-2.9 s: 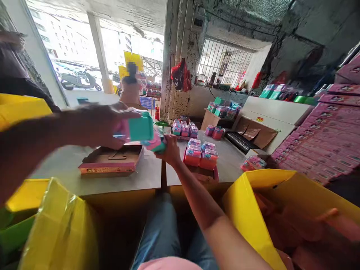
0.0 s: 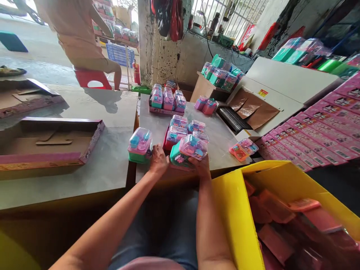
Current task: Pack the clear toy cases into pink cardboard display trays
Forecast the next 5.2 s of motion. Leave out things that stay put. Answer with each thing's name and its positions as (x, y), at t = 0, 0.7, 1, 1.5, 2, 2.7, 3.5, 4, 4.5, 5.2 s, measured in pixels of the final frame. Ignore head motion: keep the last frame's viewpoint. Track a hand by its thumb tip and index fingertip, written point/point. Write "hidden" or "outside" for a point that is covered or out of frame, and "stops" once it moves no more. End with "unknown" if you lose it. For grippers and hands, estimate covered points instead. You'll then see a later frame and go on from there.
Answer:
clear toy case with teal base: (189, 151) (178, 151) (176, 150) (173, 149) (173, 145) stops
clear toy case with teal base: (140, 145) (140, 145) (140, 145) (140, 145) (142, 146) (213, 151) (200, 152) (201, 150) (194, 150) (193, 152)
left hand: (166, 152)/(162, 145) (162, 159)/(161, 145) (162, 160)/(160, 150) (170, 163)/(161, 151) (147, 146)/(133, 132) (205, 140)/(203, 130) (192, 157)/(197, 139) (191, 154)/(199, 140) (185, 153)/(189, 142) (183, 153)/(188, 142)
right hand: (189, 156)/(197, 143) (179, 157)/(184, 142) (175, 157)/(184, 144) (174, 159)/(179, 148) (184, 151)/(190, 143) (216, 159)/(227, 146) (200, 156)/(206, 145) (195, 153)/(204, 140) (187, 151)/(192, 138) (188, 156)/(190, 140)

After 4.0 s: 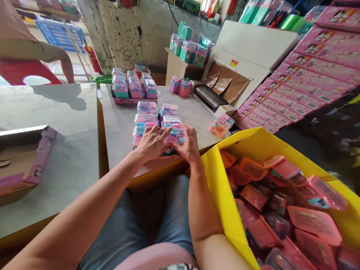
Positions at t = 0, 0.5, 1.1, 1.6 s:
clear toy case with teal base: (175, 137) (169, 139) stops
left hand: (167, 143)/(172, 127) (160, 143)/(163, 131) (159, 144)/(162, 131) (158, 122)/(153, 112)
right hand: (170, 142)/(178, 125) (163, 141)/(165, 126) (165, 146)/(165, 128) (162, 117)/(168, 110)

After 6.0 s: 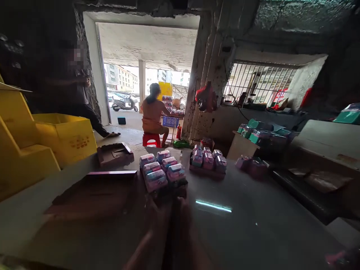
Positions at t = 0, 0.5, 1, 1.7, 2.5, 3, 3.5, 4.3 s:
clear toy case with teal base: (156, 181) (165, 158) stops
clear toy case with teal base: (175, 175) (177, 153) stops
pink display tray of toy cases: (163, 181) (163, 160) stops
pink cardboard display tray: (96, 194) (96, 194) (88, 200) (199, 248) (205, 267) outside outside (184, 195)

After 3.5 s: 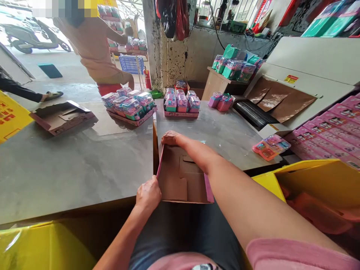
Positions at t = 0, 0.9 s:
pink cardboard display tray: (184, 174) (158, 137)
left hand: (155, 186)/(156, 184) (166, 154)/(164, 152)
right hand: (166, 141)/(166, 143) (172, 152)/(170, 144)

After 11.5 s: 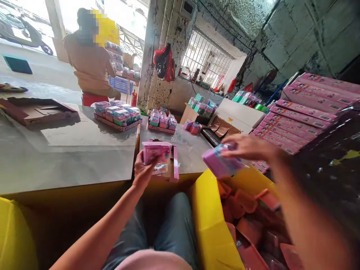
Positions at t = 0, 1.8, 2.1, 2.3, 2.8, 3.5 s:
pink cardboard display tray: (164, 164) (159, 169) stops
clear toy case with pink base: (156, 155) (158, 144) (158, 144) (158, 144) (156, 144) (159, 142)
clear toy case with pink and blue contents: (223, 160) (190, 154) stops
left hand: (161, 156)/(151, 149) (145, 158)/(144, 156) (148, 154)/(143, 151) (146, 154)/(146, 151) (145, 154)/(144, 151) (157, 151)/(153, 144)
right hand: (218, 150)/(220, 142) (157, 145)/(163, 136) unknown

